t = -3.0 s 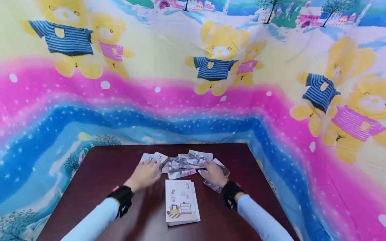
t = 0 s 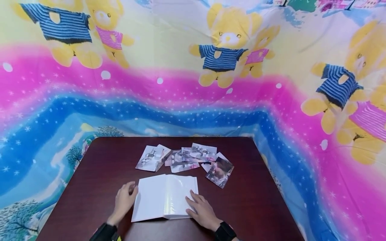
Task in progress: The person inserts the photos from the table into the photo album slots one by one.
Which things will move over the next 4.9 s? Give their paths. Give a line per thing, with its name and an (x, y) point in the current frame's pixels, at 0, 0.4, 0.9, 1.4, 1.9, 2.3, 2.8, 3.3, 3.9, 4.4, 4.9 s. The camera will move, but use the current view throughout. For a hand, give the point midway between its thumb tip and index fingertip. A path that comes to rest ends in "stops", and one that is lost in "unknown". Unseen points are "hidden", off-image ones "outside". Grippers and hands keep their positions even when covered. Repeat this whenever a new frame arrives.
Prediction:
pale gray-white photo: (149, 158) (149, 158) (149, 158) (148, 154) (162, 167) (173, 176) (175, 181) (179, 182) (184, 157) (180, 156) (180, 158)
left hand: (136, 185) (135, 166) (138, 166) (138, 163) (150, 178) (160, 188) (165, 179) (168, 180) (180, 184) (182, 189) (182, 189)
right hand: (186, 204) (186, 204) (186, 204) (186, 204) (184, 188) (183, 183) (186, 189) (188, 178) (192, 156) (188, 155) (189, 156)

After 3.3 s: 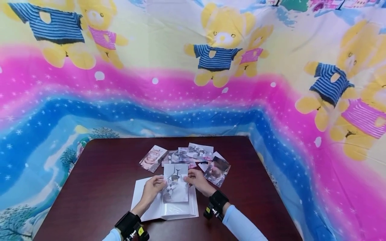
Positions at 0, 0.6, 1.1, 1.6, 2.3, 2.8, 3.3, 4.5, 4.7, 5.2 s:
pale gray-white photo: (176, 183) (180, 157) (176, 157) (177, 158) (179, 161) (179, 163) (177, 166) (175, 174) (176, 177) (175, 182)
left hand: (165, 180) (177, 184) (179, 189) (179, 189) (179, 186) (177, 185) (178, 186) (175, 209) stops
right hand: (185, 178) (189, 155) (185, 155) (185, 156) (188, 160) (187, 160) (185, 162) (182, 160) (182, 162) (181, 167)

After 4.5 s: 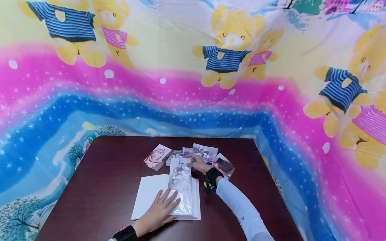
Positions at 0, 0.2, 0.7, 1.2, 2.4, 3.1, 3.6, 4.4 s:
pale gray-white photo: (180, 174) (180, 177) (180, 181) (179, 185) (179, 192) hidden hidden hidden
right hand: (186, 161) (187, 163) (185, 167) (185, 171) (183, 178) (167, 175) (171, 186) (190, 189)

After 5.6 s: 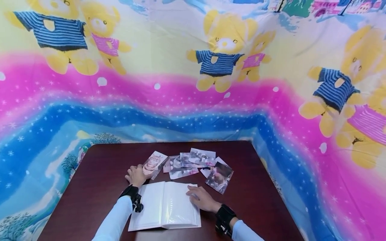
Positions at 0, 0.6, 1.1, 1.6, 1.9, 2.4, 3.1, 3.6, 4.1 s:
pink baby photo: (154, 165) (152, 165) (154, 162) (164, 163) (172, 172) (176, 183) (179, 184) (185, 167) (180, 164)
left hand: (146, 171) (143, 172) (143, 166) (152, 171) (160, 178) (166, 175) (168, 182) (177, 194) (179, 196)
right hand: (188, 197) (188, 198) (187, 197) (178, 175) (179, 180) (183, 191) (188, 177) (196, 164) (191, 162)

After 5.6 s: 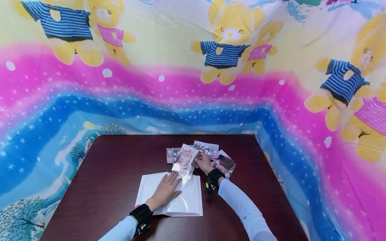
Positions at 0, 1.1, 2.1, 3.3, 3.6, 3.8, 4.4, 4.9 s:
pink baby photo: (185, 161) (182, 162) (179, 172) (180, 184) (179, 187) (180, 187) (180, 187) hidden
left hand: (181, 186) (181, 185) (189, 201) (192, 206) (192, 206) (192, 206) (186, 188) (165, 166)
right hand: (196, 159) (192, 155) (186, 158) (185, 170) (184, 173) (184, 174) (184, 167) (168, 166)

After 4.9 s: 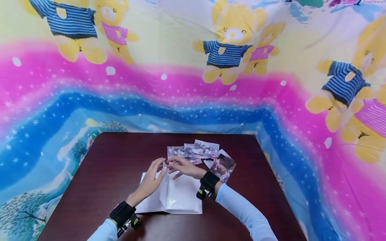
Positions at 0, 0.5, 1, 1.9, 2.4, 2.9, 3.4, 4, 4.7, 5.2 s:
dark portrait photo: (223, 167) (223, 167) (223, 167) (221, 168) (221, 167) (220, 169) (221, 170) (230, 165) (202, 176) (195, 189)
left hand: (166, 164) (153, 172) (154, 182) (167, 188) (170, 191) (169, 192) (169, 192) (176, 195) (177, 184) (180, 182)
right hand: (169, 164) (162, 175) (183, 175) (225, 175) (226, 178) (229, 179) (228, 179) (239, 172) (215, 174) (208, 183)

